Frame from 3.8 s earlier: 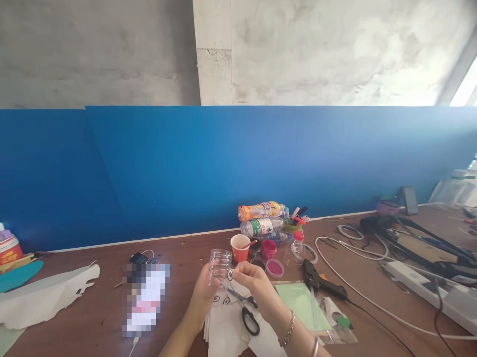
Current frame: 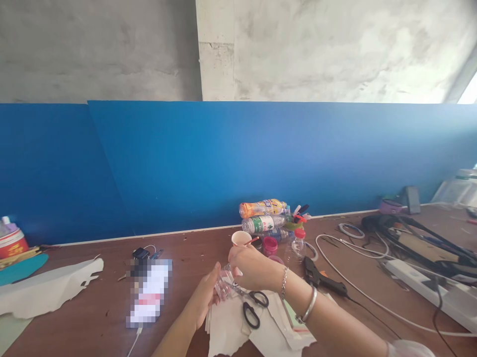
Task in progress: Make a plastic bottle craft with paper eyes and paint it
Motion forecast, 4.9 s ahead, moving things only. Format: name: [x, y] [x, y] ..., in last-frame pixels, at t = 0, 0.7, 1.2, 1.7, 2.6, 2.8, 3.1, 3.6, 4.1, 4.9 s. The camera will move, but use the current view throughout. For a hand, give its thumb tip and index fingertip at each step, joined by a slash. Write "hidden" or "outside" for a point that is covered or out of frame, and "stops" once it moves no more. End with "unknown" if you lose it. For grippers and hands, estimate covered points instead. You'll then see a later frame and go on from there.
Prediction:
clear ribbed plastic bottle section: [224, 282] [225, 281] [225, 274] [225, 274] [228, 274] [228, 274] [228, 273] [225, 268] stops
paper eye cutout: hidden hidden [230, 275] hidden hidden hidden [233, 274] [229, 264] [230, 264] [235, 267]
left hand: [217, 261]/[233, 274] [218, 260]/[232, 274] [212, 258]/[229, 267] [213, 258]/[231, 264] [214, 260]/[230, 264] [215, 261]/[231, 265] [215, 260]/[232, 263] [215, 266]/[230, 258] [218, 268]/[229, 257] [226, 271]/[227, 254]
right hand: [238, 273]/[237, 278] [240, 275]/[237, 280] [240, 274]/[235, 248] [234, 275]/[232, 250] [235, 276]/[232, 253] [235, 276]/[232, 253] [235, 277]/[233, 250] [236, 268]/[237, 251] [239, 266]/[239, 266] [238, 266]/[241, 272]

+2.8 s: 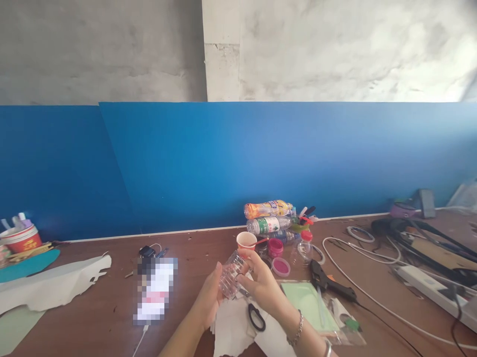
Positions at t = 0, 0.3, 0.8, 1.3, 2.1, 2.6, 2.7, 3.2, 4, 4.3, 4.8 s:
paper eye cutout: hidden [238, 275] [235, 264] [235, 265] [241, 268] [243, 268] [243, 268] [244, 269] [245, 268] [243, 269] hidden
left hand: [220, 261]/[236, 266] [220, 261]/[237, 264] [221, 266]/[236, 259] [224, 269]/[234, 258] [231, 272]/[232, 255] [228, 271]/[232, 255] [225, 270]/[233, 256] [225, 272]/[234, 258] stops
right hand: [241, 277]/[238, 254] [241, 278]/[239, 251] [242, 269]/[242, 252] [245, 267]/[245, 267] [243, 267]/[246, 274] [246, 267]/[249, 275] [245, 267]/[249, 274] [246, 268]/[249, 274] [245, 266]/[251, 275] [244, 268]/[247, 266] [243, 269]/[246, 268]

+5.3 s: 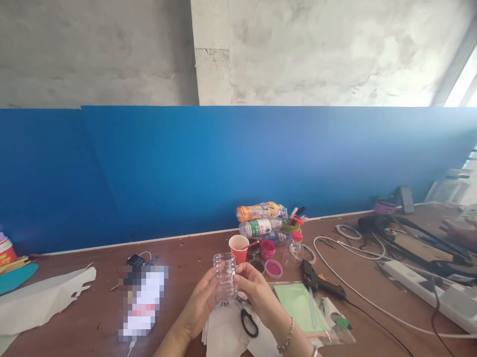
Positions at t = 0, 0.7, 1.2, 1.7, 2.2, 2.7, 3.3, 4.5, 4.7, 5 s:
clear ribbed plastic bottle section: [224, 277] [225, 275] [225, 274] [226, 274] [226, 274] [225, 274] [201, 265] [207, 265] stops
paper eye cutout: [214, 300] [214, 300] [214, 300] [214, 300] [214, 300] [214, 300] [214, 300] hidden hidden [217, 290]
left hand: [216, 275]/[226, 264] [228, 283]/[228, 263] [229, 285]/[229, 263] [230, 284]/[229, 262] [231, 286]/[230, 263] [228, 284]/[229, 262] [209, 272]/[197, 259] [212, 296]/[215, 304] [210, 295]/[213, 303] [214, 290]/[217, 297]
right hand: [235, 276]/[238, 275] [234, 276]/[238, 274] [235, 277]/[237, 272] [235, 275]/[236, 270] [236, 274]/[236, 271] [235, 275]/[236, 272] [237, 279]/[239, 282] [239, 282]/[238, 286] [239, 283]/[237, 287] [234, 295]/[229, 291]

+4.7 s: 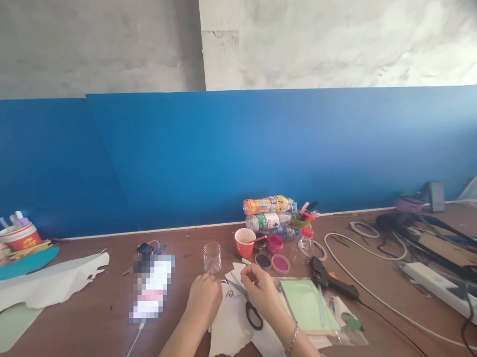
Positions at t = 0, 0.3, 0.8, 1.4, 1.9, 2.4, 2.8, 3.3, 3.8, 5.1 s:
black hot glue gun: [324, 278] [324, 278] [324, 278] [324, 278] [328, 277] [352, 277] [251, 300] [251, 300] [252, 300] [323, 270]
left hand: [215, 286]/[219, 294] [219, 281]/[223, 289] [230, 281]/[231, 289] [224, 281]/[223, 290] [225, 278]/[223, 289] stops
right hand: [245, 276]/[243, 281] [239, 288]/[234, 284] [237, 290]/[231, 285] [306, 285]/[293, 278] [344, 288]/[331, 271] [328, 268]/[325, 271] [253, 307]/[252, 308] [252, 307]/[253, 312] [254, 308]/[254, 311] [342, 286]/[326, 269]

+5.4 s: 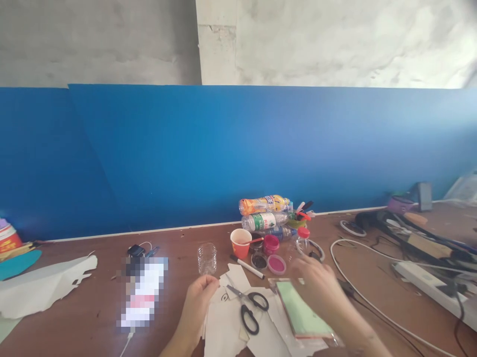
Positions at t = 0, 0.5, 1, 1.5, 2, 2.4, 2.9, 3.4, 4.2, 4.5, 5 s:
clear ribbed plastic bottle section: [207, 259] [207, 259] [207, 259] [211, 261] [214, 263] [214, 263] [214, 264] [214, 263] [215, 264] [219, 271] [218, 277]
paper eye cutout: hidden hidden hidden hidden hidden hidden hidden hidden [223, 263] [225, 269] [224, 273]
paper eye cutout: [222, 282] [219, 285] [225, 282] [222, 276] [217, 271] [216, 269] [216, 269] [216, 269] [212, 265] [213, 270] [210, 273]
right hand: [299, 277]/[294, 280] [230, 288]/[227, 296] [233, 283]/[230, 290] [226, 278]/[229, 283] [222, 273]/[223, 278] [219, 272]/[221, 279] [222, 274]/[221, 280] [223, 273]/[222, 278] [228, 275]/[229, 269] [225, 293]/[232, 247] [226, 298]/[225, 254]

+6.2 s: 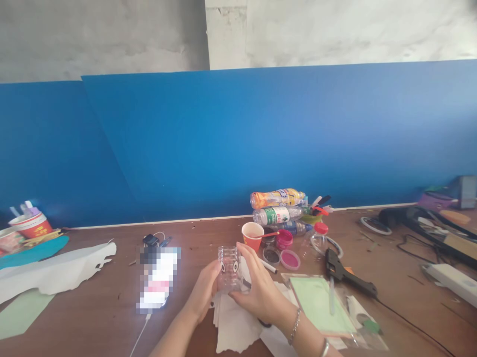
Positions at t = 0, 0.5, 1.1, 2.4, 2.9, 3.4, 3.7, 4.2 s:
left hand: [224, 261]/[234, 255] [227, 265]/[231, 253] [229, 273]/[211, 239] [223, 260]/[221, 248] [224, 263]/[220, 247] [224, 263]/[221, 247] [224, 262]/[221, 247] [232, 269]/[222, 247]

